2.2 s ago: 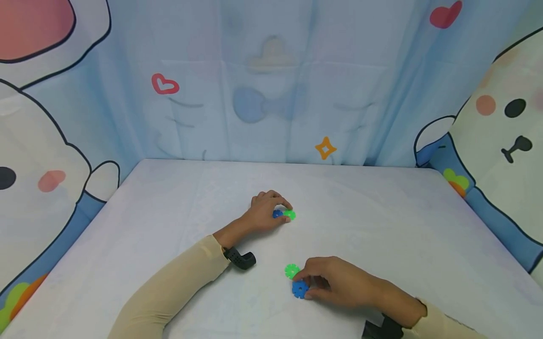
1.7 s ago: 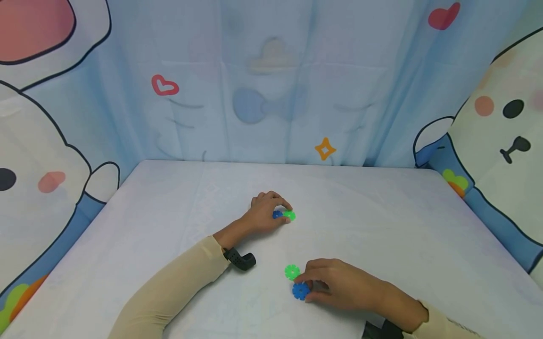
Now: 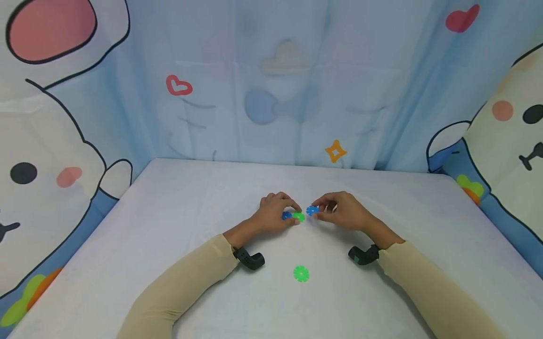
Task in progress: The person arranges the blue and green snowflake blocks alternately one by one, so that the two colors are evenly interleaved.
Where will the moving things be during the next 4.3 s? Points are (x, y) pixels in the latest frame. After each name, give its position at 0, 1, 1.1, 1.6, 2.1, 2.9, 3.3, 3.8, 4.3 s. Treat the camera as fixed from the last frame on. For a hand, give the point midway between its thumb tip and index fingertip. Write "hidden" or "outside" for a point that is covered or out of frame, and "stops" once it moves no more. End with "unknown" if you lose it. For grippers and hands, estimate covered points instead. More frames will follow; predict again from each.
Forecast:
left hand: (314, 214) (314, 214) (314, 214) (314, 214) (314, 214) (314, 214) (314, 214) (316, 215) (326, 216)
right hand: (327, 211) (326, 216) (326, 215) (325, 215) (324, 215) (326, 216) (327, 210) (323, 239) (317, 268)

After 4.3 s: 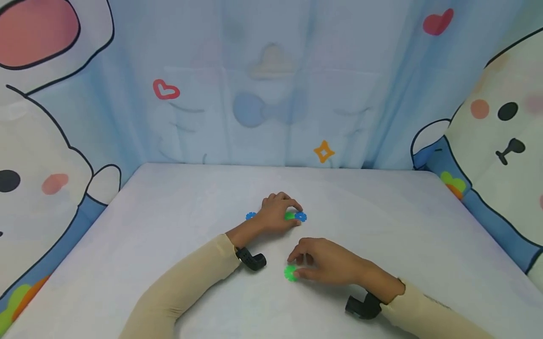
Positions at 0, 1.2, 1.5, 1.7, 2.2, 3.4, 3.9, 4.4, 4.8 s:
green snowflake block: (291, 273) (291, 273) (292, 273) (293, 273) (293, 273) (292, 275) (310, 216) (311, 206) (311, 209)
right hand: (306, 266) (304, 270) (305, 270) (306, 270) (306, 270) (305, 272) (322, 216) (322, 205) (323, 210)

